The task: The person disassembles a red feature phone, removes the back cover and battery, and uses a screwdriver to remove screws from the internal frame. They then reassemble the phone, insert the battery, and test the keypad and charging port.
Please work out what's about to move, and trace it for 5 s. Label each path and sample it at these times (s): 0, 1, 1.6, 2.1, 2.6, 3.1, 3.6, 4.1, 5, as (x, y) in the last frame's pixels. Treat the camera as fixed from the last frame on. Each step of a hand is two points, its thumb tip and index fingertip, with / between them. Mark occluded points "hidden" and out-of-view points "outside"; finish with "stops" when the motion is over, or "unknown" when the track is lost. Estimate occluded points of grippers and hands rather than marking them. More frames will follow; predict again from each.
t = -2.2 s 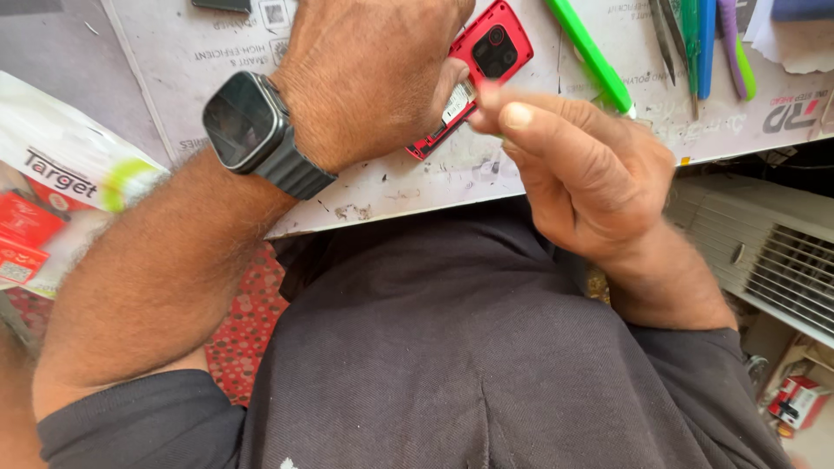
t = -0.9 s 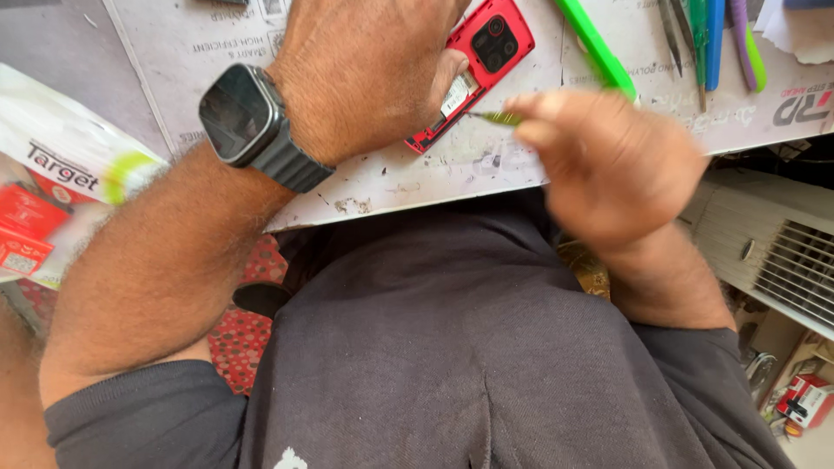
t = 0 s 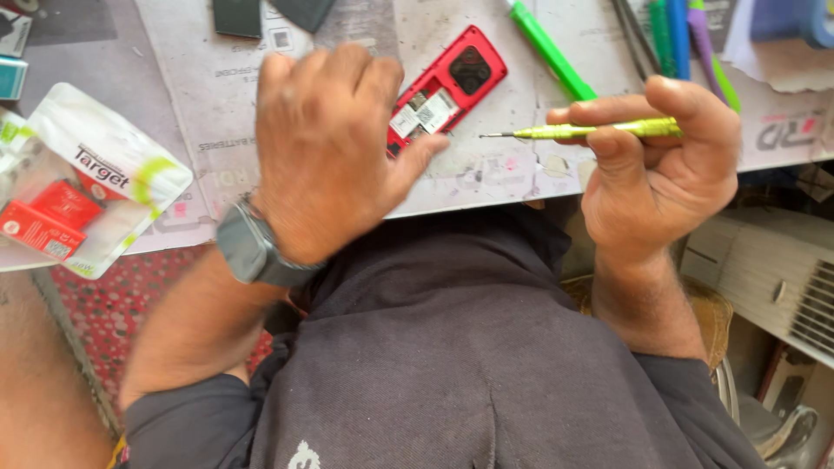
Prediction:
red feature phone: (440, 94) (449, 126) (449, 134) (472, 120) stops
yellow-green precision screwdriver: (589, 130) (578, 114) (648, 134) (642, 138) (716, 156) (672, 186) outside (818, 235) outside
left hand: (440, 146)/(395, 89) (435, 168)/(408, 109) (435, 175)/(404, 127) (485, 161)/(462, 122) (553, 141)/(554, 141) (647, 157)/(638, 189) outside outside (736, 238)/(731, 225)
right hand: (608, 144)/(657, 88) (604, 139)/(676, 80) (672, 159)/(747, 114) (666, 156)/(732, 106) (739, 174)/(833, 120) (647, 189)/(661, 173) outside (812, 230)/(812, 232) outside

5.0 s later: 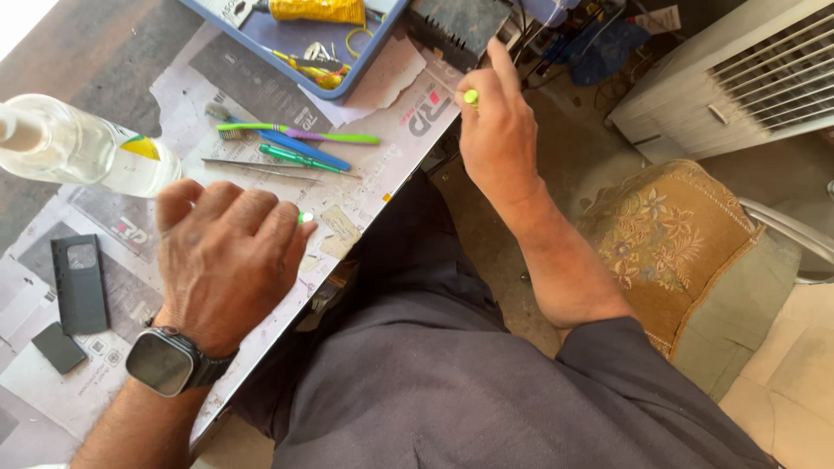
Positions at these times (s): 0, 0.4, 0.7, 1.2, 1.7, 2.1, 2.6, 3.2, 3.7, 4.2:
yellow-green precision screwdriver: (470, 98) (468, 147) (460, 149) (407, 145) (397, 161) stops
small magnet covered with screws: (318, 55) (318, 55) (318, 55) (318, 55) (320, 54) (321, 54) (312, 36) hidden hidden hidden
small yellow tester screwdriver: (305, 69) (305, 69) (305, 69) (305, 69) (305, 69) (305, 69) (305, 69) (312, 58) (318, 49) (325, 51)
left hand: (309, 217)/(287, 222) (324, 238)/(305, 243) (290, 234)/(270, 235) (298, 214)/(295, 201) (316, 22)/(302, 7) (299, 9)/outside (296, 7)/outside (305, 48)/(336, 39) (306, 24)/(311, 28) (303, 43)/(326, 33)
right hand: (460, 89)/(469, 86) (442, 128)/(449, 128) (421, 137)/(431, 136) (372, 143)/(382, 133) (370, 143)/(379, 133) (372, 142)/(381, 135) stops

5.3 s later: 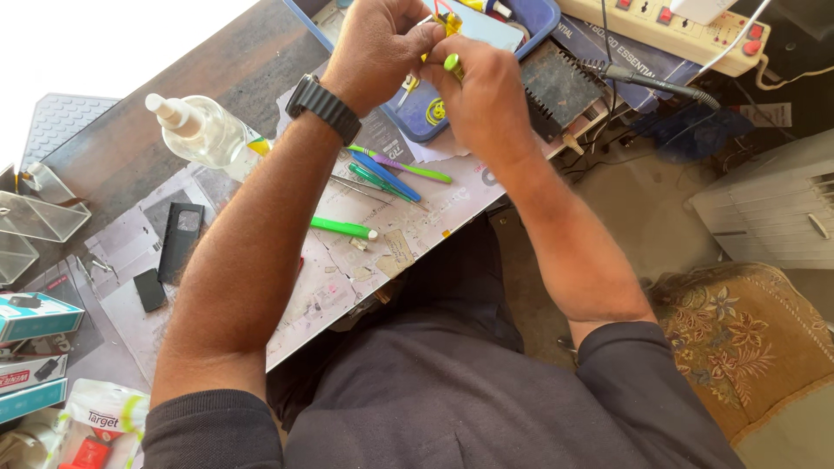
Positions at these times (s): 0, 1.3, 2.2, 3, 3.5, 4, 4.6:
red feature phone: (300, 266) (300, 266) (300, 266) (300, 266) (300, 266) (300, 266) (290, 288)
yellow-green precision screwdriver: (452, 64) (463, 45) (698, 72) (658, 89) (690, 63) (502, 148) (325, 217)
small magnet covered with screws: hidden hidden (615, 74) (594, 92) (594, 92) hidden hidden
small yellow tester screwdriver: (440, 29) (413, 57) (433, 91) stops
left hand: (440, 24)/(440, 30) (392, 3)/(399, 22) (598, 85)/(602, 76) (442, 173)/(442, 105) (289, 293)/(265, 257) (261, 309)/(231, 286) (300, 301)/(263, 292)
right hand: (422, 71)/(432, 65) (435, 80)/(441, 70) (649, 77)/(656, 67) (623, 96)/(621, 74) (628, 73)/(632, 60) (483, 170)/(481, 172) (332, 230)/(353, 218)

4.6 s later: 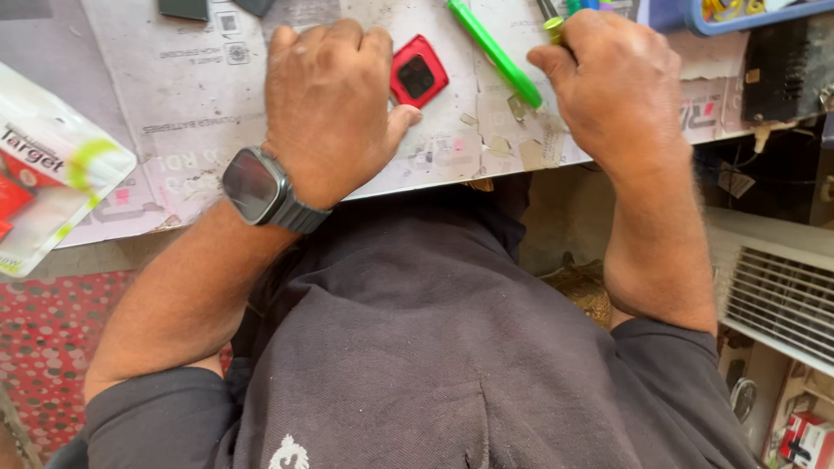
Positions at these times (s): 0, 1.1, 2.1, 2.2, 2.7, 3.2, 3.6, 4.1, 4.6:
red feature phone: (404, 83) outside outside outside outside (332, 0) outside outside outside
yellow-green precision screwdriver: (555, 29) hidden hidden hidden (581, 88) stops
black phone battery: (184, 8) outside (415, 48) (417, 45) (436, 44) (422, 41) (343, 24) (316, 32) (333, 47)
left hand: (417, 115)/(377, 65) outside outside outside outside outside outside outside outside
right hand: (531, 52)/(571, 58) (231, 29)/outside (434, 12)/(418, 11) (439, 12)/(439, 16) (452, 25)/(444, 5) (448, 13)/outside (368, 25)/outside (346, 24)/(346, 1) (361, 19)/outside

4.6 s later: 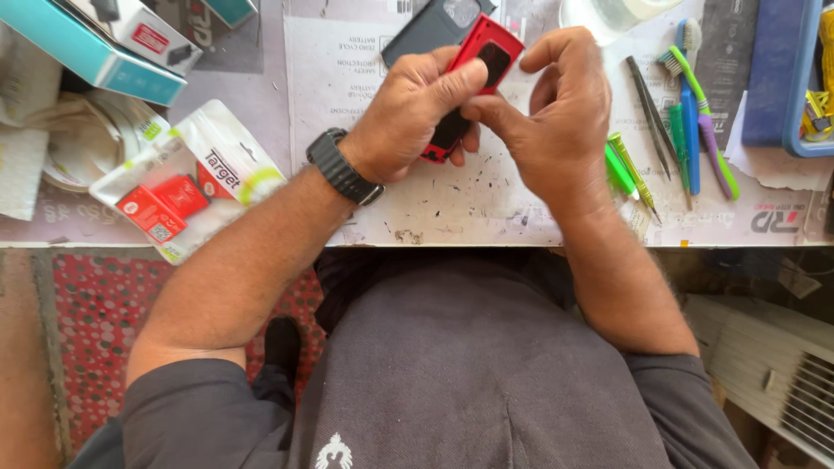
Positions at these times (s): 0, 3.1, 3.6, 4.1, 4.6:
red feature phone: (469, 89) (392, 103) (390, 106) (402, 83) (480, 90)
black phone battery: (450, 128) (388, 97) (387, 101) (413, 78) hidden
left hand: (471, 60)/(495, 81) (389, 65)/(410, 101) (383, 68)/(414, 101) (415, 32)/(463, 69) (485, 75)/(474, 62)

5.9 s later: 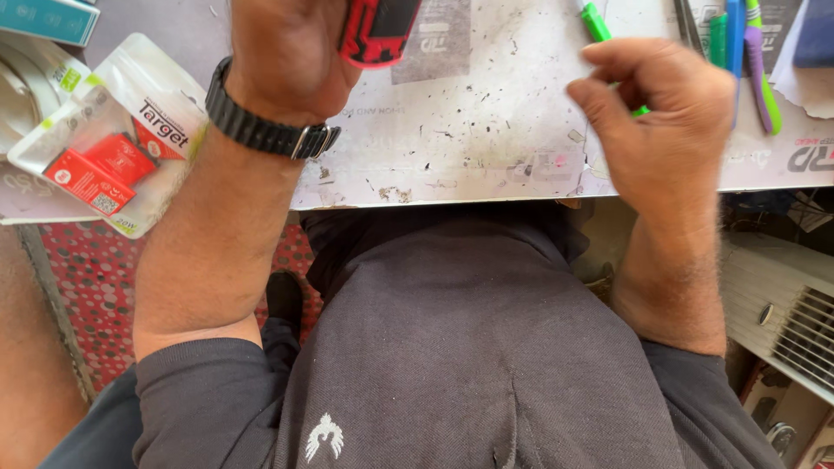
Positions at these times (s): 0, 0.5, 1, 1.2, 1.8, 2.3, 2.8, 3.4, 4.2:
red feature phone: (383, 20) (412, 12) (443, 4) outside outside outside outside outside outside
right hand: (571, 82)/(589, 61) (509, 95)/(529, 85) (467, 101)/(500, 13) (456, 70)/(452, 26) (517, 56)/(506, 30) (519, 50)/(516, 34) (520, 47)/(519, 35) (534, 39)/(533, 23) (538, 45)/(543, 34)

